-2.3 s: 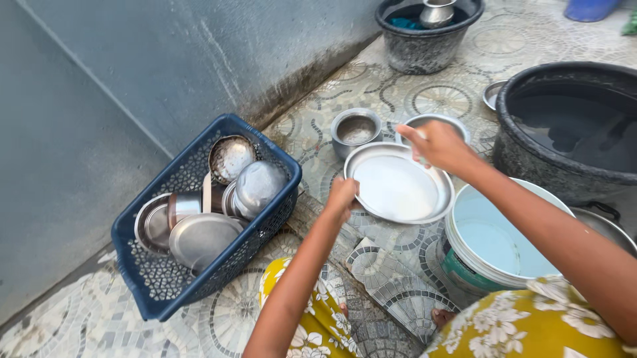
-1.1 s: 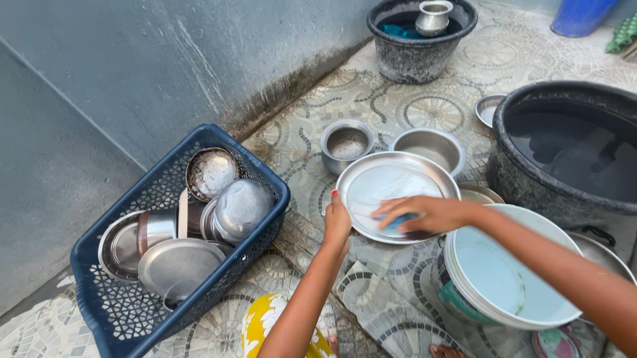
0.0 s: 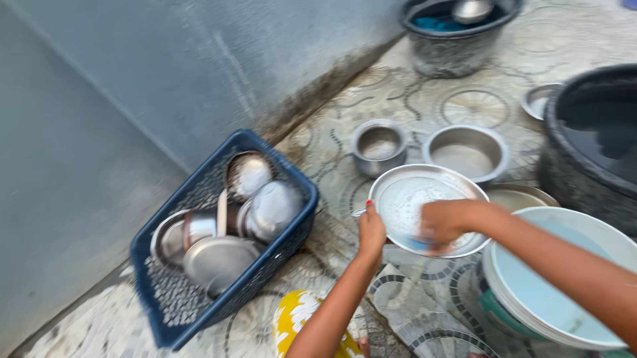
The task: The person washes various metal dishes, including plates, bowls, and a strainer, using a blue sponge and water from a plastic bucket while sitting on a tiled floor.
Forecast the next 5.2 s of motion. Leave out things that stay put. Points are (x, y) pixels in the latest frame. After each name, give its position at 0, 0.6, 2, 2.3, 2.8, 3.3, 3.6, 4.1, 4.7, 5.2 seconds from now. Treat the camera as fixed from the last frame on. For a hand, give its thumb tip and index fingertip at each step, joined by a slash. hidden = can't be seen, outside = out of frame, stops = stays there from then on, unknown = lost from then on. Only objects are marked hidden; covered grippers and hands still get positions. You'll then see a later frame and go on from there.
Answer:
large round steel plate: (430, 210) (442, 218) (431, 199) (441, 202) (457, 213) (441, 217) (450, 232) (399, 190) (415, 194) (418, 197)
blue sponge: (422, 240) (404, 237) (448, 181) (389, 202) (399, 180) (409, 159) (380, 199) hidden hidden hidden
left hand: (370, 203)/(388, 209) (374, 205)/(397, 220) (368, 194)/(388, 209) (371, 200)/(392, 215) (384, 204)/(398, 224) (383, 216)/(394, 212) (383, 214)/(398, 209) (356, 195)/(369, 196) (368, 194)/(388, 207) (373, 198)/(391, 213)
right hand: (429, 248)/(431, 239) (414, 244)/(401, 237) (454, 193)/(450, 170) (391, 213)/(386, 197) (389, 195)/(385, 184) (406, 172)/(413, 155) (388, 208)/(380, 190) (428, 213)/(436, 195) (431, 227)/(428, 212) (435, 197)/(442, 171)

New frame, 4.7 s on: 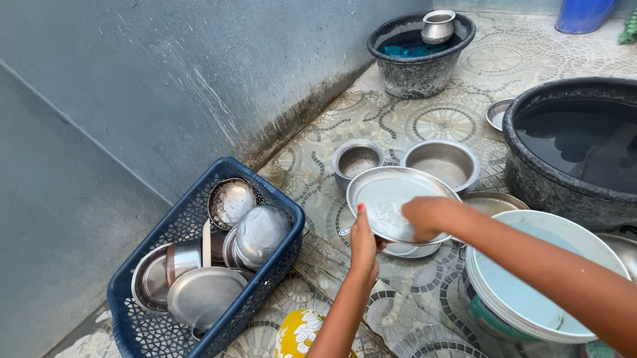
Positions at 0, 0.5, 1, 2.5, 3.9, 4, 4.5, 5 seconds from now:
large round steel plate: (403, 205) (406, 207) (413, 206) (405, 206) (418, 206) (408, 208) (410, 210) (417, 216)
blue sponge: hidden hidden (413, 168) (423, 186) (383, 226) (413, 237) (401, 240) (387, 244)
right hand: (421, 236)/(417, 221) (422, 206)/(428, 182) (396, 139)/(406, 162) (431, 194)/(433, 189) (393, 226)/(379, 219) (422, 238)/(412, 234) (399, 237)/(398, 238) (380, 235)/(368, 224)

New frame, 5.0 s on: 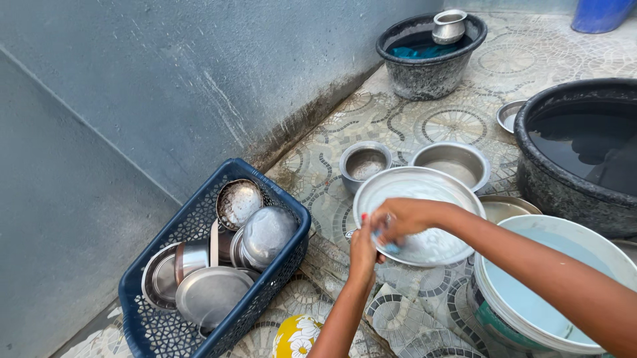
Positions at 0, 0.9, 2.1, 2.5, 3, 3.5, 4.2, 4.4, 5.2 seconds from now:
large round steel plate: (419, 216) (433, 220) (419, 188) (438, 167) (369, 174) (413, 223) (425, 215) (417, 210) (415, 225)
blue sponge: (388, 244) (410, 173) hidden (404, 220) (457, 190) (378, 176) (378, 190) (425, 159) hidden
left hand: (366, 216)/(386, 229) (377, 217)/(387, 238) (398, 185)/(397, 184) (391, 171)/(394, 177) (322, 176)/(339, 168) (355, 214)/(378, 202) (361, 212)/(379, 197) (356, 205)/(382, 193) (370, 218)/(392, 223)
right hand: (382, 234)/(370, 223) (405, 181)/(407, 171) (419, 194)/(413, 196) (428, 186)/(404, 210) (463, 161)/(459, 174) (366, 158)/(382, 183) (371, 208)/(363, 196) (410, 179)/(404, 166) (370, 216)/(363, 212)

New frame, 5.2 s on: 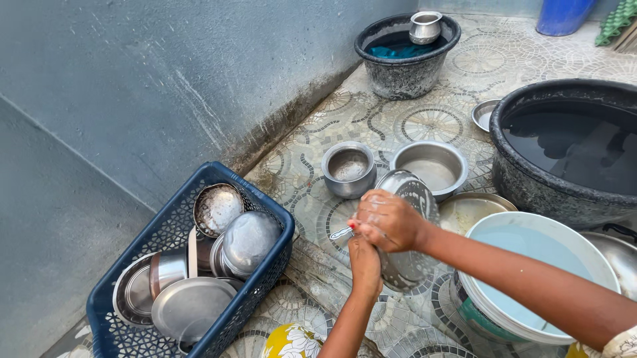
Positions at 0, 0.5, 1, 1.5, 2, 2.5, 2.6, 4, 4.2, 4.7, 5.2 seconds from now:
large round steel plate: (406, 229) (411, 220) (414, 214) (418, 212) (372, 198) (389, 217) (376, 213) (386, 312) (397, 315) stops
blue sponge: hidden hidden (419, 163) (429, 155) (410, 167) (401, 174) (400, 183) hidden hidden hidden hidden
left hand: (360, 224)/(383, 227) (405, 240)/(399, 243) (409, 242)/(408, 239) (414, 241)/(412, 229) (317, 214)/(341, 196) (337, 219)/(358, 202) (322, 218)/(345, 199) (396, 342)/(420, 330) (402, 338)/(423, 329) (414, 357)/(423, 338) (409, 322)/(412, 309)
right hand: (362, 223)/(354, 218) (390, 199)/(386, 195) (425, 161)/(418, 164) (432, 154)/(425, 155) (404, 171)/(403, 158) (390, 184)/(385, 177) (393, 196)/(389, 184) (414, 249)/(416, 247) (402, 249)/(402, 246) (399, 244)/(401, 244) (397, 243)/(398, 242)

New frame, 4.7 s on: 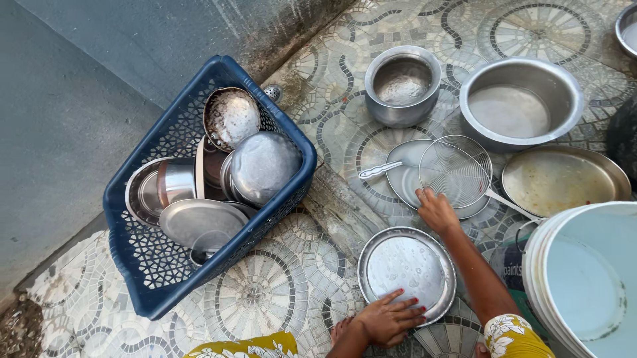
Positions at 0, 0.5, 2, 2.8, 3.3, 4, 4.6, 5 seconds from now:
blue sponge: hidden hidden hidden hidden (499, 139) (452, 208) hidden hidden
small steel lid-like plate: (430, 181) (430, 181) (427, 181) (446, 203) (479, 195) (467, 194) (462, 191) (428, 163)
left hand: (407, 336)/(423, 319) (413, 308)/(420, 293) (383, 221)/(379, 203) (405, 212)/(415, 212) (426, 212)/(443, 202) (411, 206)/(430, 196) (406, 200)/(424, 191) (368, 187)/(384, 177)
right hand: (429, 209)/(431, 209) (426, 208)/(428, 206) (402, 177)/(410, 174) (429, 218)/(414, 188) (468, 109)/(476, 149) (438, 217)/(443, 184) (450, 164)/(441, 149) (410, 257)/(399, 228)

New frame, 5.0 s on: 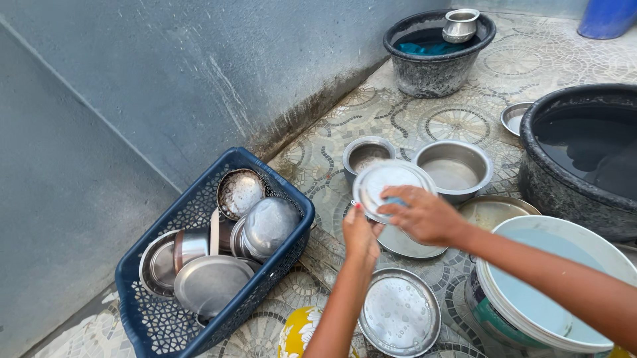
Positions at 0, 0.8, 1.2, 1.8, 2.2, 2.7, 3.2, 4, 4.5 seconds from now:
blue sponge: hidden hidden (358, 191) (363, 199) (397, 168) hidden hidden (435, 133) (403, 163)
small steel lid-like plate: (394, 191) (385, 190) (396, 191) (383, 192) (387, 195) (384, 179) (390, 198) (379, 202) (415, 214)
left hand: (358, 205)/(368, 199) (351, 210)/(355, 200) (359, 210)/(368, 200) (351, 206)/(359, 198) (362, 217)/(372, 214) (364, 211)/(372, 198) (377, 216)/(380, 214) (372, 217)/(380, 219) (382, 212)/(393, 208)
right hand: (391, 221)/(382, 210) (393, 178)/(380, 166) (362, 208)/(348, 192) (367, 217)/(355, 198) (386, 173)/(387, 158) (403, 170)/(380, 173) (406, 159)/(393, 163) (428, 115)/(423, 139) (376, 161)/(392, 179)

